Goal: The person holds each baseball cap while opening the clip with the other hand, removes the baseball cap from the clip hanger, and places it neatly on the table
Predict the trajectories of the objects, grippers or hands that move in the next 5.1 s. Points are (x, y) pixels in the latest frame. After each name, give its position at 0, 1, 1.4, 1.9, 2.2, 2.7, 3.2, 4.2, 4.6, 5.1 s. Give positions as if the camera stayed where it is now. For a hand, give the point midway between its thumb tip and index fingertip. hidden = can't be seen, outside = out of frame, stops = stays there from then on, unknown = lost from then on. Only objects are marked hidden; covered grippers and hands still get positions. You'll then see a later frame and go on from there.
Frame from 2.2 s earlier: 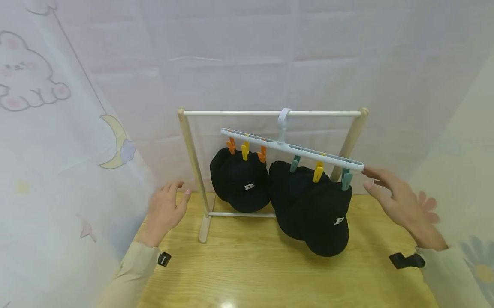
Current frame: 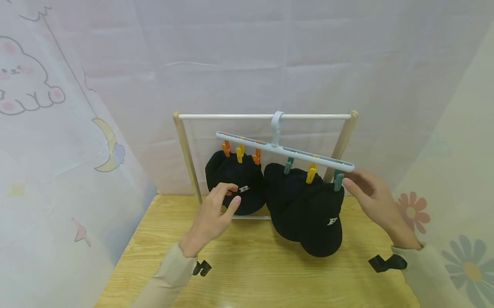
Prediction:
left hand: (244, 195) (264, 192) (273, 193) (289, 197) (300, 197) (310, 195) (317, 195) (331, 196) stops

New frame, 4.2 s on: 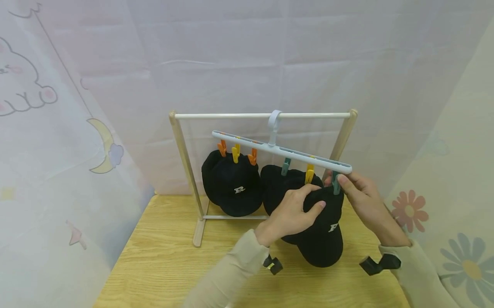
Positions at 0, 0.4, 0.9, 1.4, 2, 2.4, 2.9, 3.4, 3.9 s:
black baseball cap: (321, 226) (322, 228) (322, 228) (317, 233) (308, 241) (299, 249) (291, 253) (287, 256) (279, 254)
left hand: (329, 197) (331, 197) (332, 198) (330, 205) (326, 214) (316, 217) (304, 219) (295, 221) (280, 221)
right hand: (339, 180) (340, 182) (339, 180) (339, 179) (339, 180) (339, 179) (338, 186) (338, 200) (325, 228)

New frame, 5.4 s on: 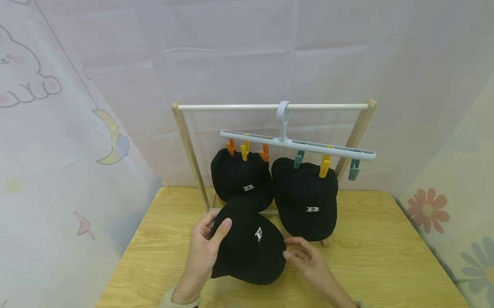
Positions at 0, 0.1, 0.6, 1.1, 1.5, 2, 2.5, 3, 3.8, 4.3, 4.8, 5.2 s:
black baseball cap: (247, 242) (245, 243) (232, 245) (223, 251) (219, 254) (215, 256) (212, 256) stops
left hand: (236, 220) (235, 222) (218, 226) (205, 228) (201, 226) (199, 225) (195, 225) (193, 224) (192, 227) stops
right hand: (289, 250) (285, 250) (273, 249) (265, 251) (261, 253) (255, 255) (251, 255) (248, 256) (248, 258) (249, 257) (250, 255) (252, 253)

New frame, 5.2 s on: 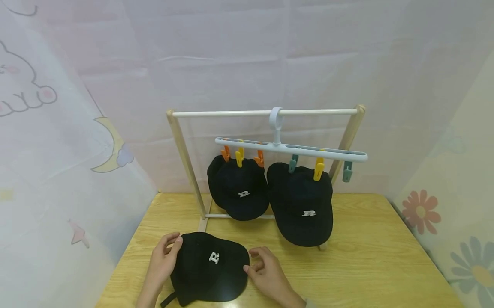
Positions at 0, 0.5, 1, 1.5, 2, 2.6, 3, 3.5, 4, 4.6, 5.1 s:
left hand: (184, 236) (184, 232) (186, 228) (193, 221) (202, 219) (213, 216) (222, 212) (231, 208) (239, 205) (250, 202) (262, 199)
right hand: (250, 261) (252, 261) (255, 259) (267, 249) (283, 236) (300, 221) (314, 212) (324, 204) (327, 196) (333, 188) (333, 186)

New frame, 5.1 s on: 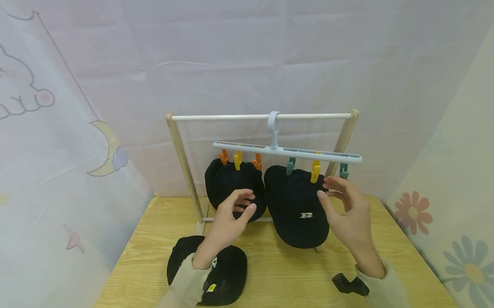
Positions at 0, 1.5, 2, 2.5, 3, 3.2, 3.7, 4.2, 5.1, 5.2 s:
black baseball cap: (299, 208) (299, 208) (299, 208) (303, 212) (302, 213) (303, 215) (301, 214) (302, 217) stops
left hand: (260, 201) (285, 184) (292, 182) (301, 185) (307, 186) (307, 187) (304, 189) (303, 193) stops
right hand: (329, 188) (322, 166) (320, 163) stops

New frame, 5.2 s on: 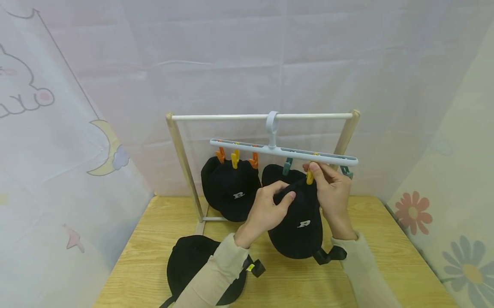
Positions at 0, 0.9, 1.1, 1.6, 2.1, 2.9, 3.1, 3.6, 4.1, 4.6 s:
black baseball cap: (296, 219) (295, 221) (294, 222) (292, 223) (292, 228) (286, 239) (286, 243) (279, 250) stops
left hand: (300, 194) (298, 196) (297, 196) (295, 199) (294, 203) (292, 209) (291, 211) (286, 215) (279, 216) (274, 218)
right hand: (316, 162) (316, 162) (317, 162) (317, 161) (316, 164) (327, 162) (327, 164) (328, 177) (330, 208) (320, 236)

